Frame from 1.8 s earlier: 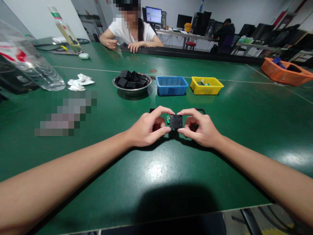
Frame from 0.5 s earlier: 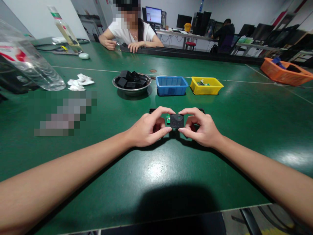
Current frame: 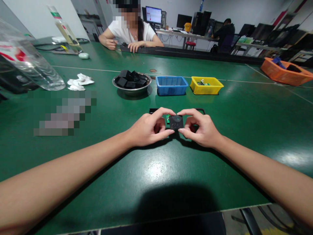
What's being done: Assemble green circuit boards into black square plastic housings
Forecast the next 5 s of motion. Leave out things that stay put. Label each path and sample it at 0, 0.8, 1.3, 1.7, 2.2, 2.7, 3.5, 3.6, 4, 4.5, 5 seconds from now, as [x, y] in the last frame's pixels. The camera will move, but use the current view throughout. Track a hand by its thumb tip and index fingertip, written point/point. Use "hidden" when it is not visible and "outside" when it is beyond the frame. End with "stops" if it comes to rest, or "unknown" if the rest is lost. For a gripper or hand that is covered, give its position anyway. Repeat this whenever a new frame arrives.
left hand: [173, 133]/[174, 118] [172, 130]/[173, 117] [172, 130]/[171, 117] [173, 131]/[173, 117] [173, 132]/[174, 118] [173, 133]/[175, 120] [174, 122]/[168, 127] [175, 122]/[168, 128] [175, 125]/[167, 129] [173, 126]/[169, 121] [175, 124]/[169, 123]
right hand: [178, 131]/[176, 117] [180, 129]/[175, 113] [181, 127]/[175, 112] [180, 127]/[176, 115] [182, 122]/[181, 121] [181, 123]/[184, 124] [179, 127]/[186, 129] [179, 128]/[186, 130] [178, 130]/[186, 131] [176, 132]/[185, 132] [178, 130]/[184, 130]

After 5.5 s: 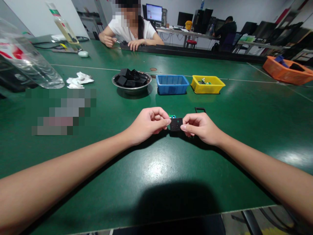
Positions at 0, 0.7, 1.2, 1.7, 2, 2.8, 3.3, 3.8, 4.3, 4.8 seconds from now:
black square plastic cover: [177, 125] [177, 123] [178, 118] [178, 118] [179, 119] stops
left hand: [174, 123]/[168, 123] [173, 123]/[165, 122] [175, 125]/[169, 128] [177, 125]/[171, 127] [179, 126]/[171, 128] [178, 127]/[171, 128] [179, 129]/[172, 129] [176, 129]/[170, 129] [174, 127]/[170, 129] [174, 126]/[168, 128]
right hand: [178, 130]/[185, 130] [178, 128]/[185, 130] [180, 125]/[186, 128] [180, 124]/[187, 129] [180, 124]/[187, 130] [179, 123]/[188, 131] [178, 123]/[187, 130] [178, 124]/[187, 131] [179, 126]/[186, 130] [180, 123]/[186, 129]

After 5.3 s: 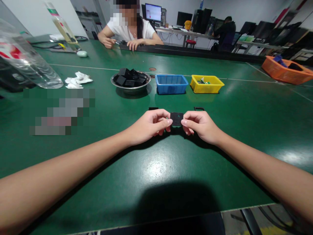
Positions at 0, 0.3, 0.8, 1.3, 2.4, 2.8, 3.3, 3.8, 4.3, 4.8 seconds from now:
black square plastic cover: [177, 119] [176, 120] [176, 120] [176, 120] [175, 122] [174, 124] [176, 125] [176, 125] [175, 126] [176, 122]
left hand: [176, 122]/[171, 124] [175, 123]/[169, 124] [175, 123]/[169, 123] [176, 121]/[171, 127] [178, 126]/[174, 124] [180, 128]/[172, 126] [177, 129]/[172, 128] [178, 132]/[171, 130] [179, 134]/[171, 132] [175, 118]/[170, 128]
right hand: [178, 124]/[186, 128] [178, 122]/[181, 124] [178, 122]/[177, 123] [178, 121]/[179, 124] [179, 121]/[178, 125] [178, 125]/[176, 125] [176, 133]/[177, 129] [176, 132]/[177, 130] [175, 132]/[178, 133] [175, 130]/[178, 128]

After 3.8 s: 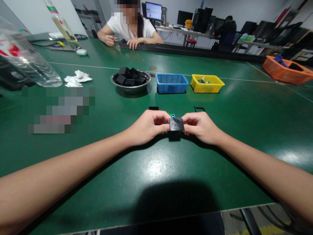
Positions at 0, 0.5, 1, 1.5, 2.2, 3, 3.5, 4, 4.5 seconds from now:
black square plastic cover: [177, 124] [176, 126] [177, 122] [177, 123] [177, 121] [178, 117] [182, 119] stops
left hand: [179, 131]/[171, 129] [180, 133]/[172, 131] [176, 118]/[170, 127] [178, 122]/[169, 132] [178, 121]/[171, 129] [175, 124]/[171, 117] [174, 124]/[171, 126] stops
right hand: [176, 132]/[177, 129] [175, 132]/[178, 132] [176, 130]/[178, 127] [175, 127]/[178, 125] [179, 119]/[179, 122] [181, 121]/[180, 119] [189, 122]/[183, 122] [198, 114]/[194, 106] [192, 117]/[194, 104]

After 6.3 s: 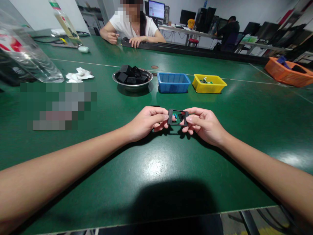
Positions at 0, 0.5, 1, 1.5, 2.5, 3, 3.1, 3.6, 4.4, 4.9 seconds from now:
left hand: [171, 120]/[171, 122] [175, 118]/[170, 124] [172, 119]/[170, 121] [170, 118]/[166, 123] [170, 118]/[165, 123] [173, 120]/[165, 126] [172, 118]/[165, 125] [171, 117]/[165, 125] [170, 117]/[167, 124] [173, 118]/[170, 124]
right hand: [184, 119]/[183, 114] [185, 120]/[181, 114] [185, 122]/[181, 117] [186, 123]/[182, 121] [184, 130]/[181, 121] [187, 131]/[182, 120] [188, 131]/[182, 120] [186, 129]/[181, 122] [185, 129]/[183, 125] [187, 127]/[181, 125]

